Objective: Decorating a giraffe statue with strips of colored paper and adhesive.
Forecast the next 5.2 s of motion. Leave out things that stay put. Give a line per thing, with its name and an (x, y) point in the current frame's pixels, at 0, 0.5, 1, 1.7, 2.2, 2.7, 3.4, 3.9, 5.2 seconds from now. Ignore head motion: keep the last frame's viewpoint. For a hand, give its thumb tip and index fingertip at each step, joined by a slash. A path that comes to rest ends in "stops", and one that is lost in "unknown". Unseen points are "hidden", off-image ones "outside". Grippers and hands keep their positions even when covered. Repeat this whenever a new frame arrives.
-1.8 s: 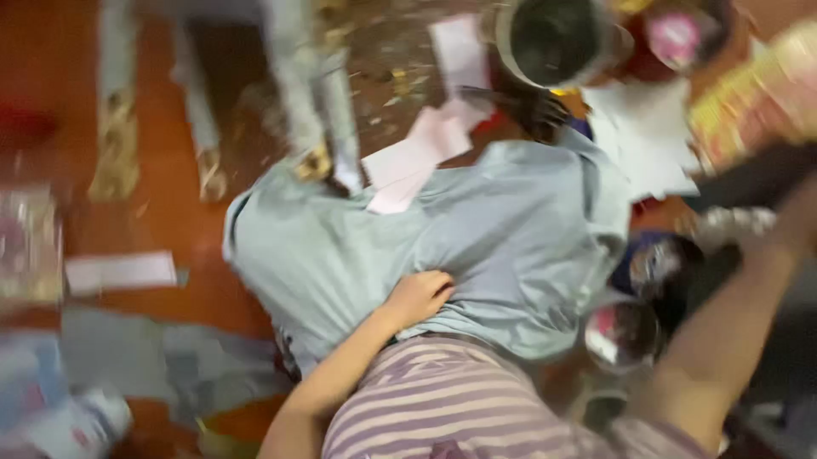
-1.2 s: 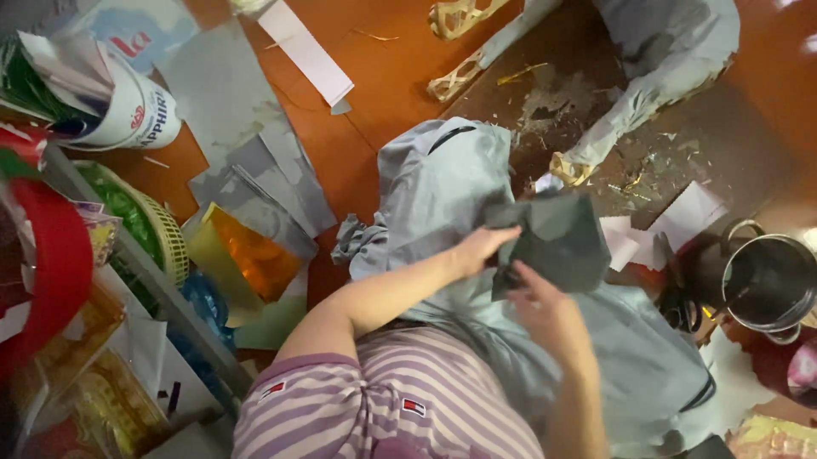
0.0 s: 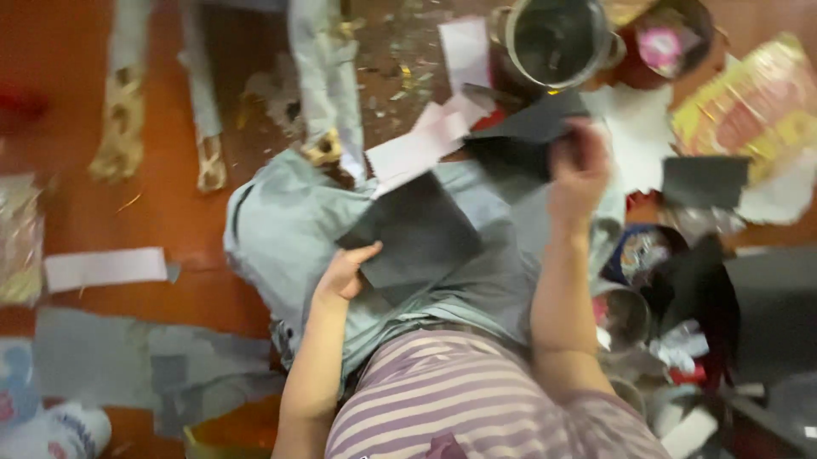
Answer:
black paper square: (411, 237) (382, 169) (382, 171) (364, 154) (364, 154) (364, 154) (364, 154) (364, 154) (380, 156)
black paper square: (526, 138) (741, 192) (708, 179) stops
red paper strip with white back: (106, 268) (106, 268) (106, 268) (95, 294) (101, 290) (82, 313) (121, 373) (605, 235) (487, 280)
left hand: (379, 247)/(384, 234) (337, 178)/(347, 173) (335, 174)/(342, 164) (168, 279)/(148, 278) (175, 279)/(162, 279) (131, 294)/(121, 296) outside (566, 293)/(572, 208) (346, 178)/(310, 152)
right hand: (557, 147)/(565, 127) (716, 185)/(759, 169) (395, 216)/(372, 187) (377, 201)/(360, 184) (371, 214)/(360, 200) (359, 223)/(345, 212) (436, 258)/(428, 243) (643, 232)/(622, 179) (464, 205)/(471, 204)

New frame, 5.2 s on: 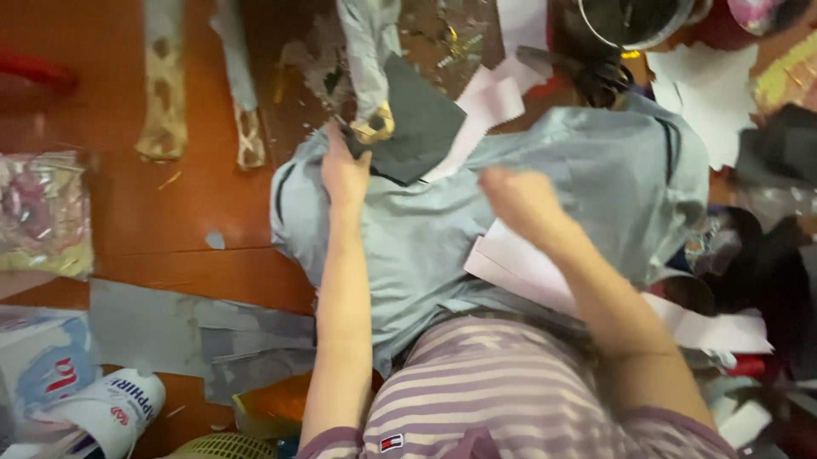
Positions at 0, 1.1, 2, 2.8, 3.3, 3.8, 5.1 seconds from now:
paper-covered bamboo giraffe frame: (364, 19) (364, 19) (364, 19) (364, 19) outside outside outside
black paper square: (408, 128) (397, 156) (379, 112) (392, 137) (416, 126) (408, 135) (405, 140)
red paper strip with white back: (600, 296) (600, 296) (600, 296) (600, 296) (600, 296) (600, 296) (576, 227)
left hand: (371, 150)/(335, 122) (349, 159)/(368, 153) (376, 127)/(366, 117) (387, 109)/(361, 83) (410, 109)/(403, 92) (405, 109)/(414, 111) (406, 113)/(411, 111)
right hand: (489, 181)/(497, 181) (429, 131)/(426, 107) (393, 102)/(402, 99) (392, 110)/(402, 112) (471, 148)/(461, 148) (424, 128)/(428, 110) (568, 183)/(570, 171)

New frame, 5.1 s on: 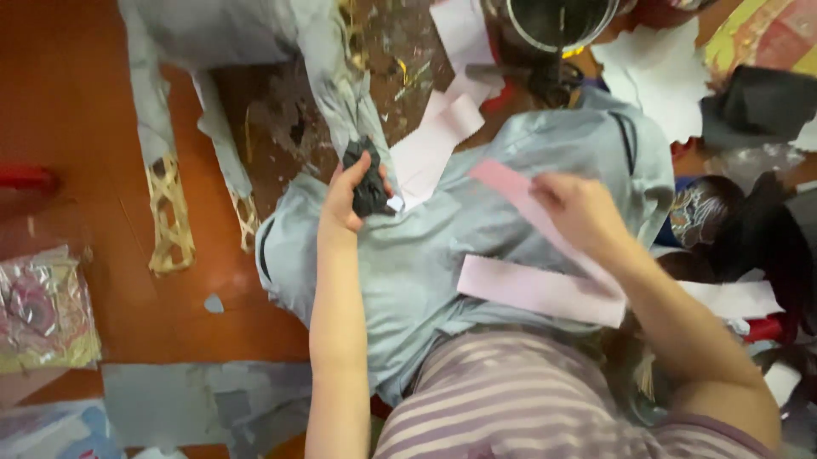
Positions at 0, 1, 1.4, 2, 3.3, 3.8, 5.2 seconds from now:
paper-covered bamboo giraffe frame: (236, 32) (208, 8) (228, 50) (235, 52) (241, 57) (252, 49) (242, 49)
black paper square: (368, 181) (334, 177) (332, 209) (349, 216) stops
red paper strip with white back: (555, 232) (527, 60) (472, 131) (458, 122) (464, 128) (436, 127) (428, 102)
left hand: (365, 153)/(371, 148) (361, 144)/(371, 143) (312, 153)/(346, 147) (333, 180)/(339, 181) (386, 180)/(359, 168) (358, 174)/(331, 154) (381, 153)/(349, 138)
right hand: (536, 191)/(536, 179) (496, 33)/(480, 19) (360, 185)/(334, 171) (401, 187)/(403, 202) (368, 165)/(365, 165) (357, 159)/(359, 160) (387, 140)/(384, 142)

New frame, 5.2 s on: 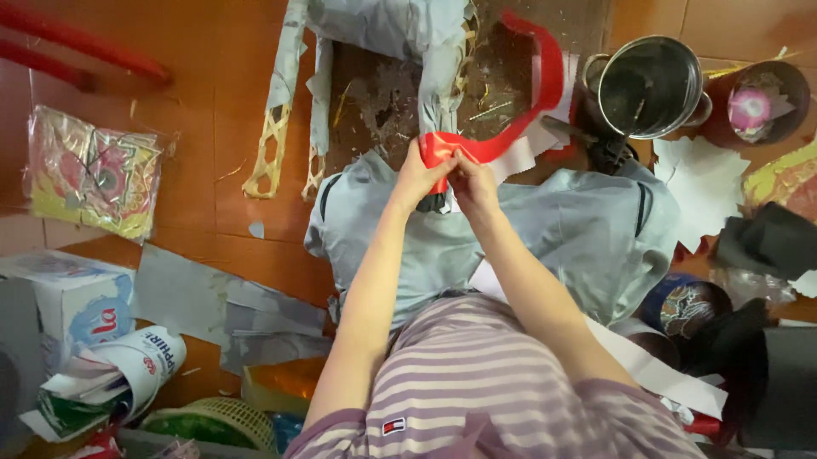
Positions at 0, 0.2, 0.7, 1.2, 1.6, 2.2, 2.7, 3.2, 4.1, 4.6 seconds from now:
red paper strip with white back: (511, 134) (490, 139) (493, 134) (382, 122) (479, 115) (478, 142) (447, 145) (398, 139) (449, 137) (457, 130)
left hand: (454, 161)/(429, 137) (451, 166)/(425, 142) (440, 169)/(421, 138) (364, 107)/(309, 85) (464, 148)/(438, 104) (444, 159)/(416, 135) (430, 158)/(415, 127) (378, 117)/(329, 90) (444, 148)/(433, 129) (445, 145)/(428, 124)
right hand: (460, 152)/(456, 152) (461, 165)/(459, 176) (426, 143)/(428, 146) (427, 145)/(440, 133) (462, 143)/(448, 147) (464, 151)/(455, 164) (415, 127)/(417, 133) (426, 127)/(424, 126) (501, 126)/(495, 119) (446, 140)/(457, 129)

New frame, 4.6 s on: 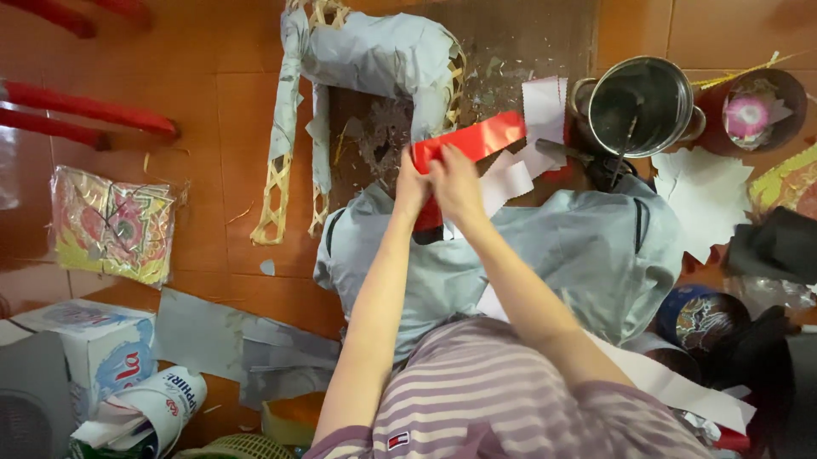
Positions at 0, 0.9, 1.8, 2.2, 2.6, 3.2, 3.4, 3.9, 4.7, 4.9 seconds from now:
paper-covered bamboo giraffe frame: (373, 59) (375, 62) (375, 61) (374, 67) (369, 54) (376, 57) (386, 56) (472, 36) (464, 40) (464, 40)
black paper square: (775, 246) (775, 246) (775, 246) (775, 246) (775, 246) (775, 246) (775, 246) (775, 246) (806, 271) outside
red paper strip with white back: (447, 147) (449, 119) (433, 135) (430, 142) (427, 151) (558, 105) stops
left hand: (440, 161)/(423, 142) (442, 181)/(457, 141) (442, 191)/(407, 158) (443, 193)/(410, 155) (443, 206)/(437, 187) (259, 247)/(252, 239) (269, 205)/(258, 195) (386, 215)/(385, 204) (406, 245)/(404, 237) (410, 243)/(409, 236)
right hand: (440, 156)/(450, 145) (469, 138)/(455, 127) (458, 95)/(467, 92) (440, 99)/(473, 66) (428, 82)/(456, 54) (444, 192)/(449, 173) (446, 192)/(450, 169) (626, 205)/(622, 189) (779, 277)/(771, 274) (812, 275)/(809, 278)

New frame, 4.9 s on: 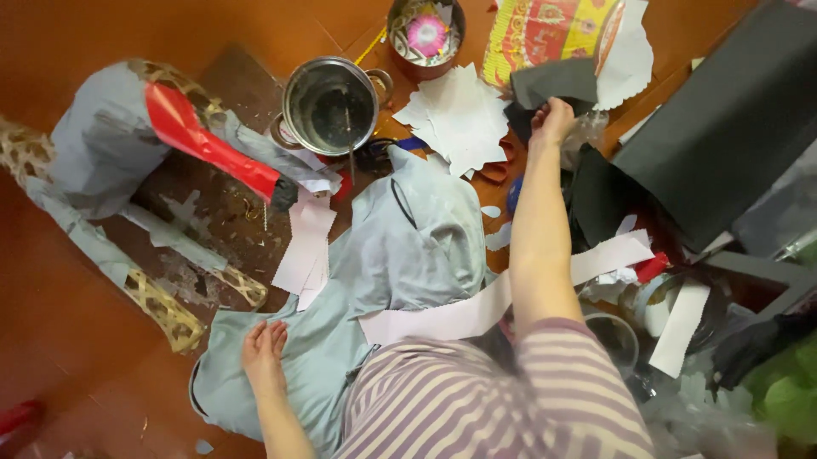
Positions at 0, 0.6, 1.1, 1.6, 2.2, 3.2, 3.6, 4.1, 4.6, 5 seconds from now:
paper-covered bamboo giraffe frame: (108, 147) (108, 147) (108, 147) (108, 147) (108, 147) (158, 178) (158, 180) (164, 177) (166, 184) (148, 166)
black paper square: (553, 87) (295, 251) (267, 293) (196, 307) (216, 293) (250, 288) (233, 301) (234, 309) (239, 309) (247, 312)
red paper strip with white back: (500, 303) (500, 303) (500, 303) (500, 303) (500, 303) (500, 303) (500, 303) (500, 303) (474, 286) (464, 288)
left hand: (265, 327)/(264, 321) (295, 293)/(279, 274) (240, 328)/(252, 309) (183, 338)/(204, 308) (200, 298)/(192, 298) (231, 296)/(209, 281) (220, 297)/(216, 281) (216, 294)/(226, 282) (216, 297)/(223, 291) (223, 295)/(233, 291)
right hand: (553, 94)/(554, 97) (315, 322)/(299, 309) (284, 258)/(276, 238) (213, 294)/(212, 284) (205, 286)/(211, 277) (265, 311)/(266, 302) (224, 305)/(228, 293) (228, 303)/(217, 300) (399, 316)/(370, 290) (367, 274)/(360, 269)

